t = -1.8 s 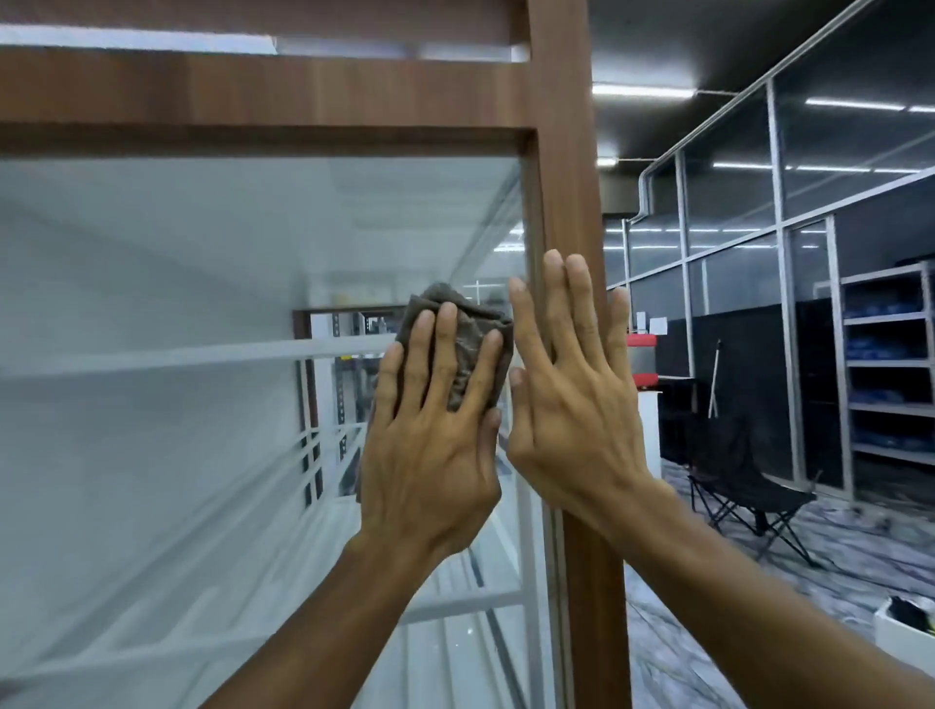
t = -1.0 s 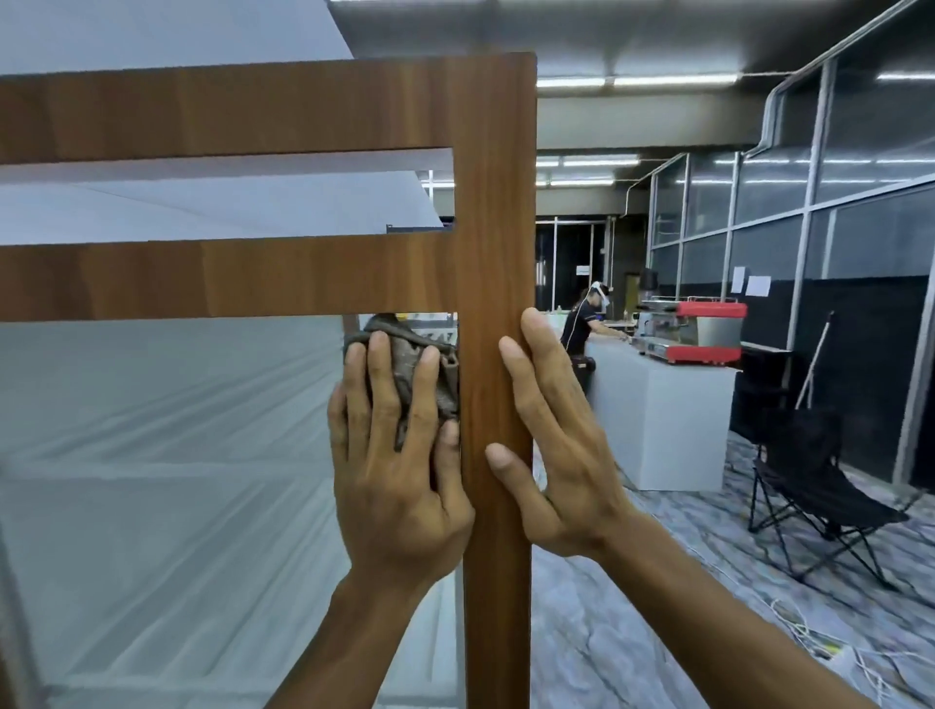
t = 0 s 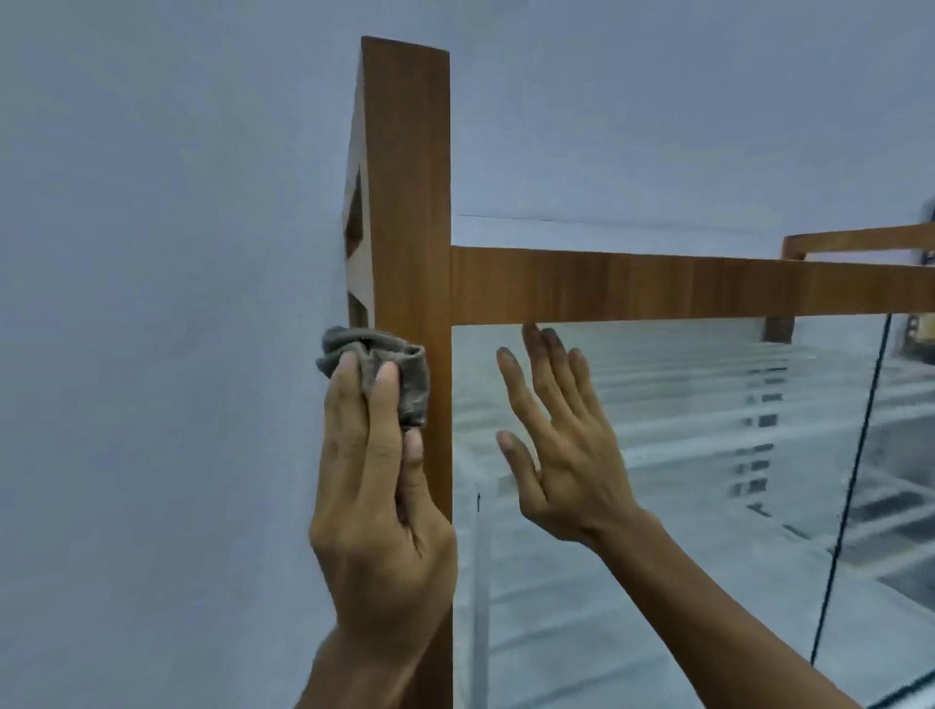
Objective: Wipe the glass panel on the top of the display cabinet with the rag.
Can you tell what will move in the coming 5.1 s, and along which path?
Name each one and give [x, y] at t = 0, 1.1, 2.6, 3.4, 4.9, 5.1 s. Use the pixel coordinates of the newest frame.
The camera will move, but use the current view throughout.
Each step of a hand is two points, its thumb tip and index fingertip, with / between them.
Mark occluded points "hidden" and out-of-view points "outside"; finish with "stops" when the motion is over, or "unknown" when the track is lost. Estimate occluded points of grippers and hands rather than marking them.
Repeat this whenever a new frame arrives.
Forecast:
dark gray rag: [380, 374] [504, 375] [763, 356] [791, 358] [592, 392] [689, 416]
left hand: [415, 429]/[381, 375] [532, 387]/[499, 333] [773, 372]/[780, 323] [810, 385]/[813, 336] [627, 404]/[589, 365] [712, 439]/[706, 390]
right hand: [509, 416]/[519, 340] [629, 407]/[630, 333] [817, 380]/[826, 329] [824, 385]/[843, 331] [712, 420]/[726, 364] [742, 425]/[742, 373]

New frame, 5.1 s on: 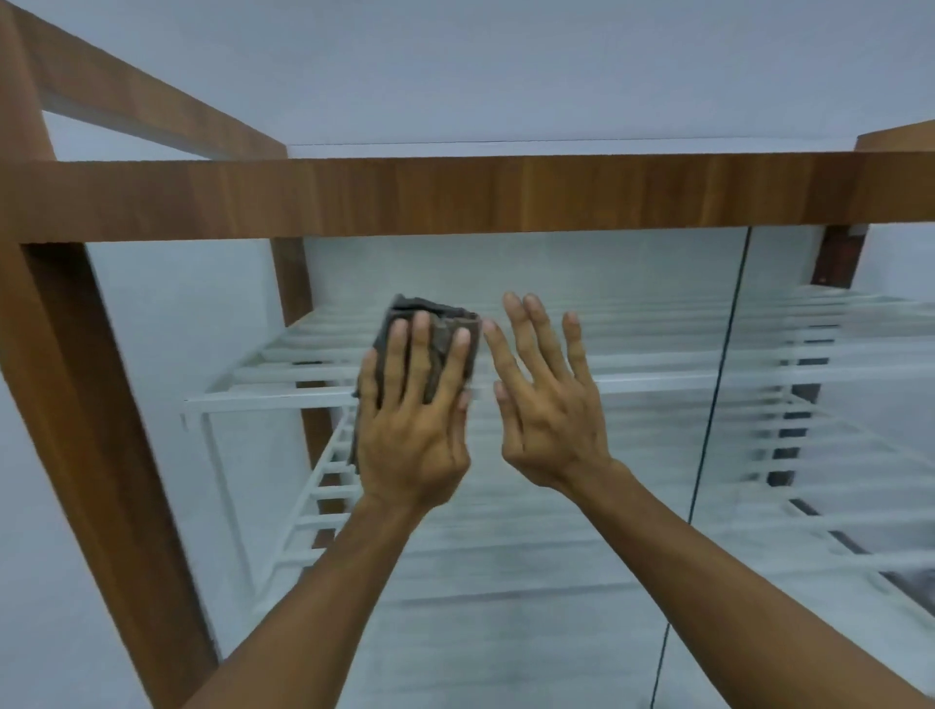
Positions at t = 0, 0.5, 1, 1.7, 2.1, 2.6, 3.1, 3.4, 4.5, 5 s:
dark gray rag: [424, 355] [550, 329] [663, 313] [453, 333] [268, 341] [246, 356] [269, 362] [266, 371] [625, 379] [621, 461]
left hand: [460, 384]/[449, 327] [606, 345]/[574, 290] [697, 355]/[697, 295] [489, 368]/[473, 310] [311, 369]/[280, 311] [289, 389]/[257, 332] [323, 389]/[286, 334] [313, 395]/[269, 339] [667, 411]/[679, 354] [651, 489]/[669, 443]
right hand: [503, 370]/[499, 309] [692, 362]/[715, 300] [737, 356]/[752, 301] [511, 364]/[522, 299] [375, 378]/[384, 311] [363, 382]/[370, 318] [401, 407]/[400, 346] [429, 407]/[422, 349] [688, 444]/[729, 395] [678, 490]/[714, 450]

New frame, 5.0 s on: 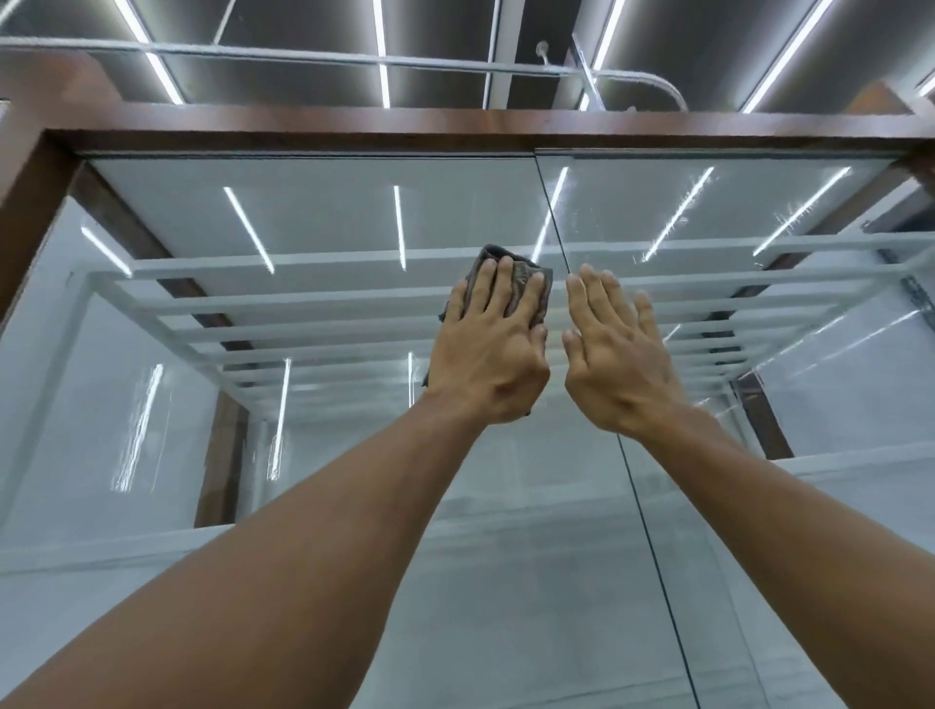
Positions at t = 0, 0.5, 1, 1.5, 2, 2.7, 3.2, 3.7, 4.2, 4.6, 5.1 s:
dark gray rag: [500, 292] [326, 294] [103, 307] [43, 334] [245, 350] [425, 337] [536, 320] [486, 361] [293, 370] [82, 397] [143, 413]
left hand: [539, 317]/[533, 261] [359, 318]/[355, 262] [143, 327]/[139, 269] [97, 353]/[83, 292] [274, 382]/[280, 316] [464, 372]/[465, 309] [585, 350]/[569, 288] [528, 394]/[522, 329] [328, 407]/[328, 338] [120, 426]/[122, 352] [185, 443]/[182, 367]
right hand: [572, 325]/[580, 270] [376, 337]/[395, 282] [195, 368]/[214, 301] [125, 363]/[145, 298] [323, 376]/[334, 308] [504, 380]/[495, 315] [610, 369]/[603, 309] [550, 386]/[559, 321] [348, 407]/[368, 338] [240, 436]/[253, 361] [226, 456]/[246, 375]

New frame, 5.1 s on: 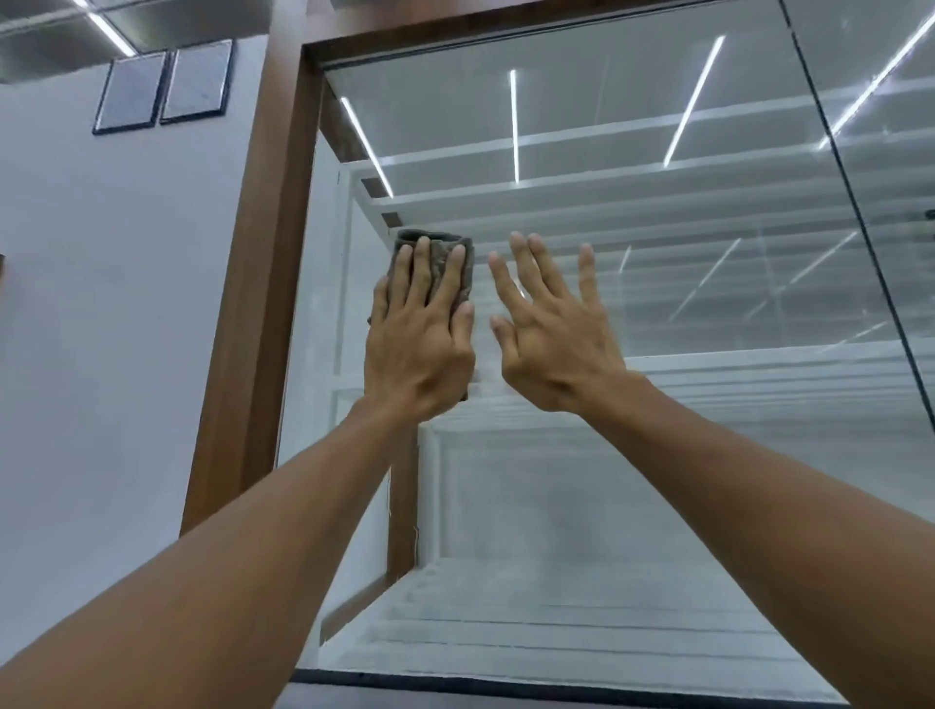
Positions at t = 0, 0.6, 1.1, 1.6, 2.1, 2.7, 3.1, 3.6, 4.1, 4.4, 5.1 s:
dark gray rag: [428, 278] [620, 285] [721, 247] [725, 302] [522, 310] [351, 397] [502, 359] [631, 331] [832, 354] [685, 363] [372, 388]
left hand: [463, 301]/[449, 242] [653, 326]/[658, 254] [783, 271]/[762, 201] [782, 346]/[772, 279] [555, 350]/[549, 282] [403, 419]/[370, 357] [542, 407]/[532, 335] [674, 373]/[666, 301] [907, 409]/[888, 327] [730, 420]/[721, 346] [402, 423]/[387, 358]
right hand: [498, 310]/[496, 248] [738, 319]/[719, 251] [836, 312]/[871, 226] [804, 329]/[804, 259] [576, 351]/[582, 283] [467, 376]/[480, 305] [591, 387]/[579, 321] [763, 382]/[755, 309] [923, 395]/[925, 312] [757, 400]/[761, 324] [499, 436]/[514, 355]

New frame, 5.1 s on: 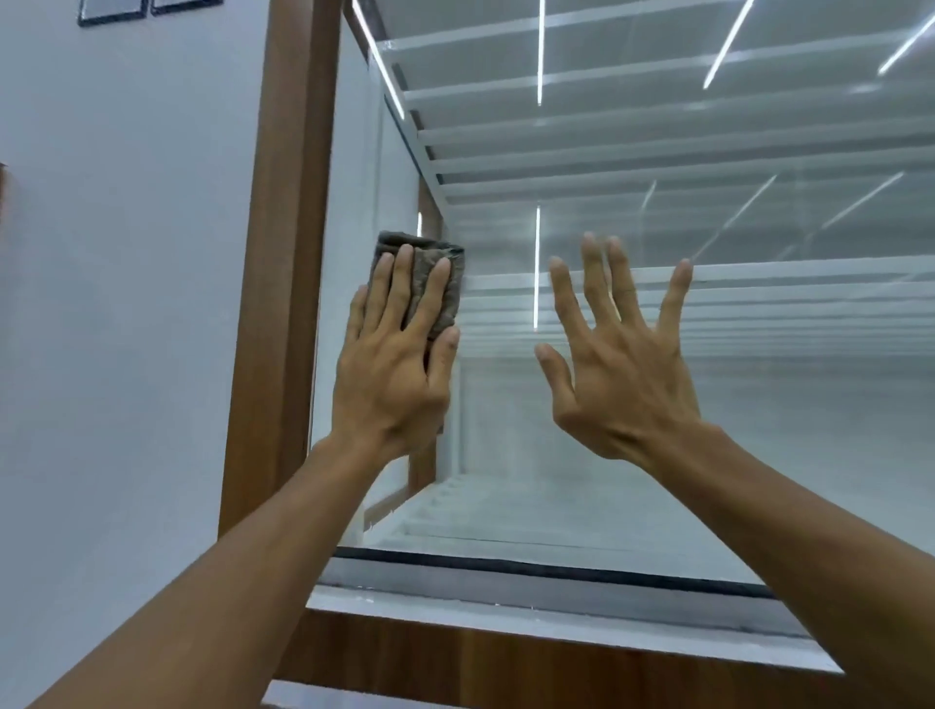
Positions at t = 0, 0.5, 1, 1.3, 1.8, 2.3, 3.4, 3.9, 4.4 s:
dark gray rag: [413, 288] [420, 334] [687, 305] [836, 288] [796, 365] [534, 338] [635, 398] [896, 417] outside
left hand: [445, 325]/[429, 257] [470, 365]/[437, 297] [732, 364]/[730, 281] [905, 344]/[896, 255] [850, 436]/[848, 350] [565, 392]/[559, 314] [661, 467]/[678, 388] outside outside
right hand: [544, 341]/[564, 259] [552, 399]/[553, 317] [785, 366]/[781, 289] outside [873, 420]/[905, 327] [586, 400]/[598, 317] [731, 452]/[733, 370] [928, 514]/outside outside

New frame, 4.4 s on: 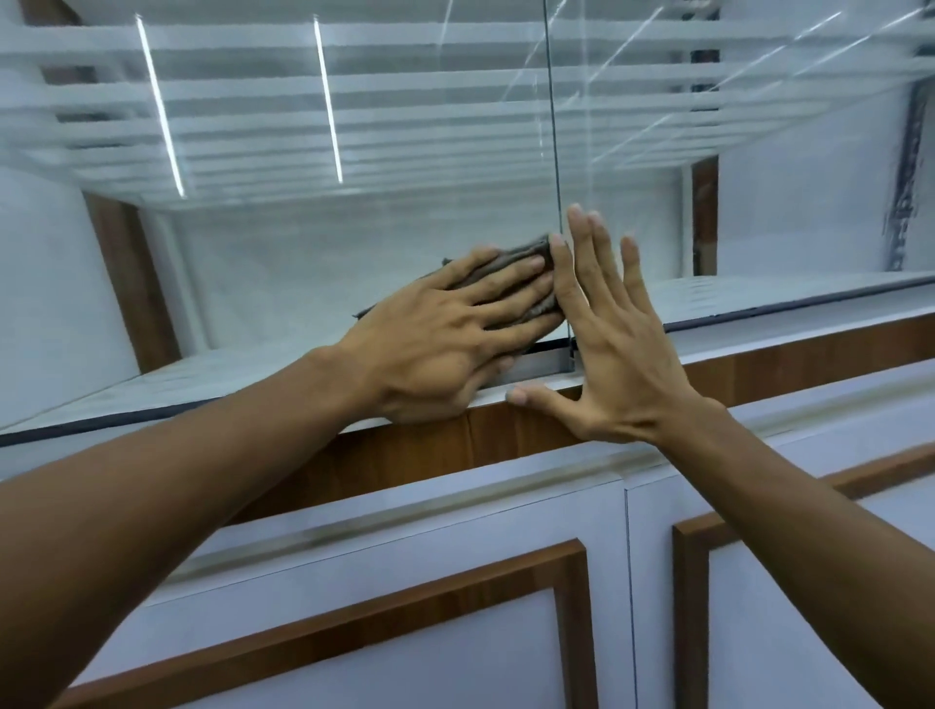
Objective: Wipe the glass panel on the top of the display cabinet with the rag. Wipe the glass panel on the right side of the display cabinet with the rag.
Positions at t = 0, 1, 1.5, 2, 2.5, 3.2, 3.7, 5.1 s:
dark gray rag: [497, 285] [225, 374] outside outside outside [201, 332] outside outside
left hand: [517, 354]/[562, 300] [202, 431]/[279, 391] outside/[55, 398] [26, 319]/outside [4, 259]/outside [181, 397]/[251, 351] [249, 31]/outside outside
right hand: [502, 376]/[564, 233] [215, 435]/[221, 283] [53, 439]/outside [131, 293]/[128, 159] [114, 289]/[81, 163] [271, 326]/[222, 225] outside outside

